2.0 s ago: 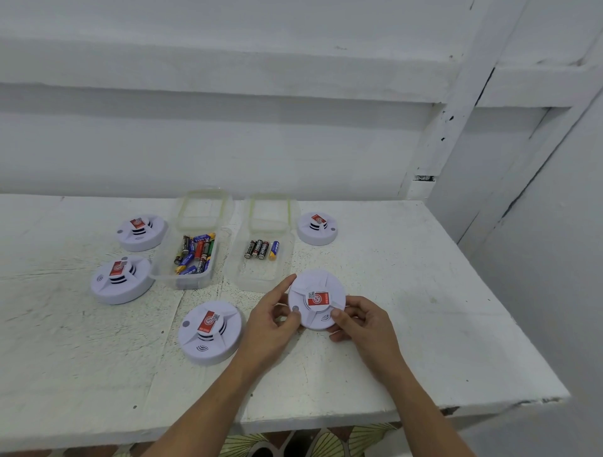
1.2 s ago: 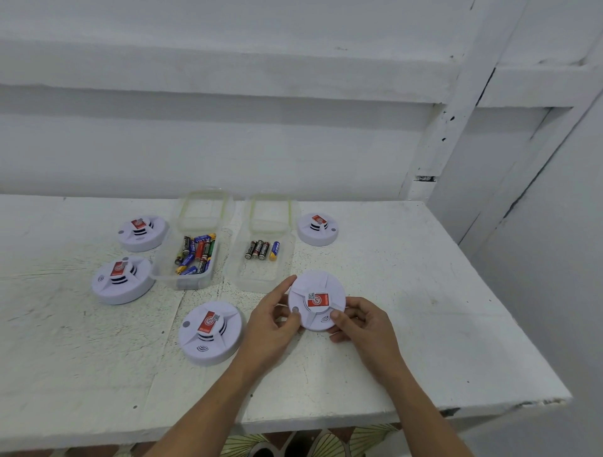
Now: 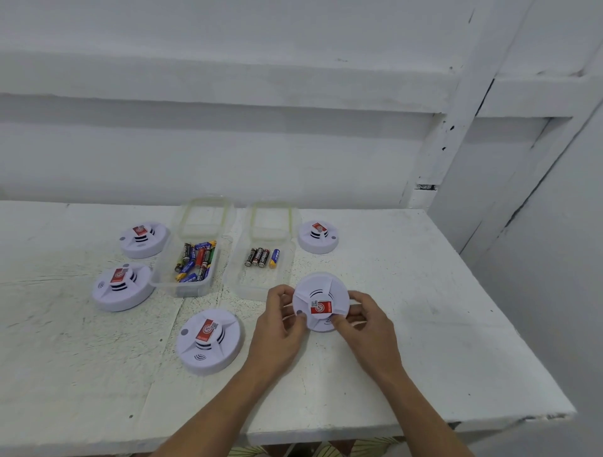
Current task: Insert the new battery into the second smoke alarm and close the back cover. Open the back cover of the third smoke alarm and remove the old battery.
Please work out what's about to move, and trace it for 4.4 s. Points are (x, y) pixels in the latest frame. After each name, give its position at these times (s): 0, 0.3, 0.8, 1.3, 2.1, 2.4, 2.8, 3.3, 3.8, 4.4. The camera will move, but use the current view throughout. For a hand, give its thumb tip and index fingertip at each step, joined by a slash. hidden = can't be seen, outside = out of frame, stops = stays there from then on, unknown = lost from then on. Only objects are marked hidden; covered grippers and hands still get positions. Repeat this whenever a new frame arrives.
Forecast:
white smoke alarm: (318, 236) (318, 236) (318, 236) (322, 233) (345, 218) (324, 235) (300, 339) (291, 355) (290, 358) (297, 356)
white smoke alarm back cover: hidden hidden hidden hidden hidden hidden (305, 332) (299, 349) (297, 354) (301, 355)
left hand: (301, 313)/(297, 292) (308, 302)/(311, 286) (316, 292)/(317, 278) (332, 241)/(303, 228) (331, 196)/(342, 208) (324, 220)/(310, 225) (296, 360)/(280, 333) (284, 365)/(292, 324) (293, 404)/(298, 318) (309, 401)/(304, 320)
right hand: (331, 312)/(340, 295) (336, 302)/(340, 293) (347, 285)/(346, 278) (337, 239)/(341, 232) (353, 235)/(355, 215) (338, 250)/(338, 231) (328, 370)/(309, 336) (299, 395)/(300, 355) (290, 372)/(299, 348) (297, 367)/(294, 325)

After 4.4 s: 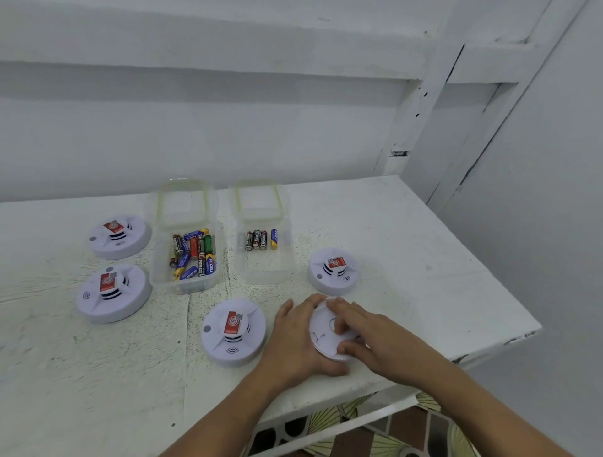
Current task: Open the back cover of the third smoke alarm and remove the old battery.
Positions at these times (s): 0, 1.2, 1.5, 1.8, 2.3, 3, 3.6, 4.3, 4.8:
white smoke alarm: (336, 330) (341, 332) (341, 332) (342, 333) (339, 333) (227, 298) (125, 269) (113, 263) (122, 257)
white smoke alarm back cover: (336, 328) (385, 315) (383, 308) stops
black AA battery: hidden (351, 322) (351, 322) (332, 306) (302, 282) (264, 251) (241, 256) hidden hidden
blue and yellow AA battery: hidden (345, 327) (346, 327) (345, 326) (342, 326) (231, 291) (137, 263) (128, 257) (144, 249)
left hand: (352, 367)/(328, 295) (354, 371)/(326, 289) (360, 367)/(328, 290) (361, 369)/(330, 292) (361, 368)/(329, 291) (262, 337)/(221, 266) (178, 315)/(143, 243) (168, 306)/(140, 241) (175, 297)/(148, 232)
right hand: (335, 340)/(322, 301) (392, 310)/(386, 294) (369, 303)/(360, 299) (347, 308)/(342, 309) (344, 310)/(348, 311) (263, 235)/(264, 236) (259, 234)/(255, 241) (151, 270)/(149, 267) (179, 264)/(177, 266)

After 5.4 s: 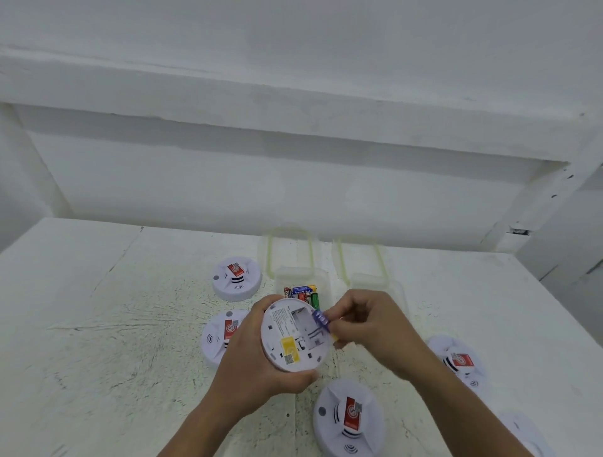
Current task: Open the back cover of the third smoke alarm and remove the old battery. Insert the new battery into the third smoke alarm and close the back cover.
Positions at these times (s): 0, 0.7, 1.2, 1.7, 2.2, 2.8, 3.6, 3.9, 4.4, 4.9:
white smoke alarm: (296, 335) (267, 324) (252, 321) (244, 322) (247, 323) (265, 325) (273, 327) (275, 330) (279, 331) (270, 327)
blue and yellow AA battery: (324, 324) (363, 331) (359, 335) stops
blue and yellow AA battery: hidden hidden hidden hidden hidden (285, 312) (285, 321) (286, 324) (288, 324) (279, 317)
left hand: (317, 381)/(298, 306) (295, 363)/(259, 286) (283, 359)/(248, 292) (271, 360)/(239, 294) (277, 362)/(242, 291) (297, 364)/(261, 292) (293, 371)/(272, 298) (299, 374)/(273, 300) (303, 373)/(277, 300) (294, 370)/(268, 297)
right hand: (332, 327)/(331, 324) (370, 323)/(361, 326) (337, 288)/(333, 287) (302, 329)/(287, 334) (305, 309)/(277, 300) (286, 317)/(287, 314) (297, 324)/(285, 311) (296, 331)/(286, 321) (297, 337)/(287, 323) (291, 332)/(280, 323)

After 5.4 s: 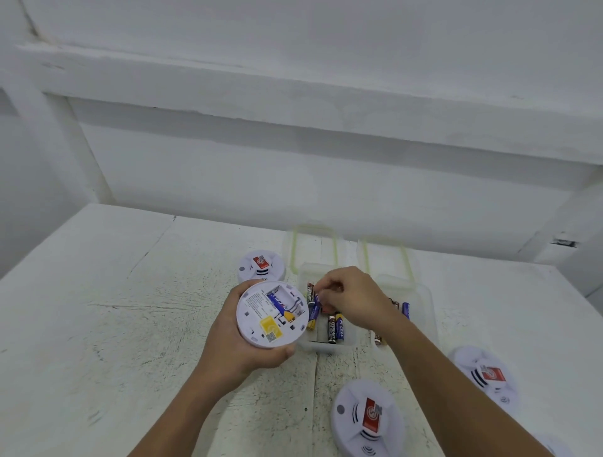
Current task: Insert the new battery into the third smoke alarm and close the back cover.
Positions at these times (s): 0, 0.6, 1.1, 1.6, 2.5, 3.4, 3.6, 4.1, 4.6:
white smoke alarm: (272, 315) (276, 313) (283, 316) (295, 321) (304, 323) (310, 323) (310, 321) (376, 370) outside
blue and yellow AA battery: (281, 306) (283, 304) (292, 309) (303, 315) (312, 315) (319, 317) (318, 316) (386, 364) outside
blue and yellow AA battery: hidden hidden (330, 285) (324, 283) (321, 308) (326, 311) (326, 311) (397, 362) outside
left hand: (293, 358)/(271, 288) (295, 357)/(273, 284) (303, 361)/(280, 286) (314, 369)/(291, 293) (326, 369)/(299, 291) (327, 368)/(305, 290) (327, 366)/(306, 291) (384, 428)/(376, 330) outside/(512, 450)
right hand: (324, 291)/(314, 293) (313, 311)/(313, 311) (337, 285)/(320, 281) (320, 281)/(318, 271) (311, 292)/(311, 290) (312, 297)/(309, 301) (315, 297)/(310, 300) (389, 341)/(376, 341) outside/(506, 454)

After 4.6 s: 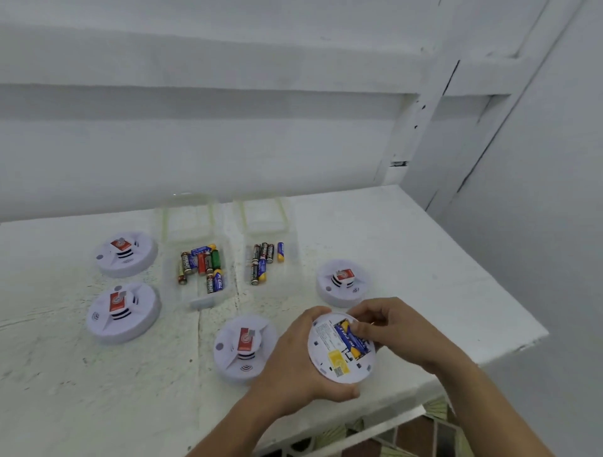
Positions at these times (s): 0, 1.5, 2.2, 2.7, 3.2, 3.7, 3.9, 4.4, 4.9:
white smoke alarm: (341, 348) (351, 346) (350, 346) (351, 345) (349, 345) (352, 344) (351, 337) (351, 322) (343, 326)
white smoke alarm back cover: hidden (378, 341) (368, 347) (366, 346) (363, 344) (364, 342) (365, 332) hidden hidden
left hand: (359, 392)/(340, 317) (366, 389)/(340, 319) (364, 388)/(334, 315) (364, 389)/(336, 316) (365, 387)/(332, 316) (366, 371)/(337, 316) (348, 333)/(336, 322) (325, 333)/(331, 320) (315, 329)/(327, 316)
right hand: (348, 323)/(343, 323) (369, 355)/(367, 346) (361, 354)/(353, 351) (357, 357)/(332, 327) (353, 356)/(332, 321) (389, 365)/(354, 341) (369, 356)/(356, 325) (371, 310)/(357, 316) (361, 319)/(350, 329)

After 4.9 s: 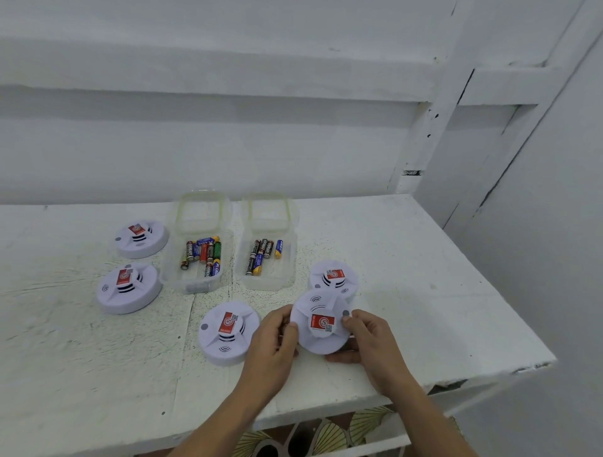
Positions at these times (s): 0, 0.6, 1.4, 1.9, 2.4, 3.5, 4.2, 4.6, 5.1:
white smoke alarm: (321, 321) (323, 322) (324, 320) (324, 320) (324, 320) (323, 320) (323, 321) (337, 281) (337, 224)
left hand: (293, 320)/(304, 308) (297, 319)/(308, 304) (298, 322)/(300, 294) (295, 322)/(298, 295) (297, 321)/(300, 294) (297, 322)/(300, 294) (296, 321)/(299, 294) (310, 281)/(312, 255) (324, 226)/(322, 213)
right hand: (341, 316)/(330, 326) (343, 316)/(333, 330) (343, 324)/(331, 321) (343, 323)/(331, 318) (343, 324)/(331, 320) (343, 324)/(331, 320) (343, 325)/(332, 321) (355, 286)/(344, 284) (347, 227)/(349, 224)

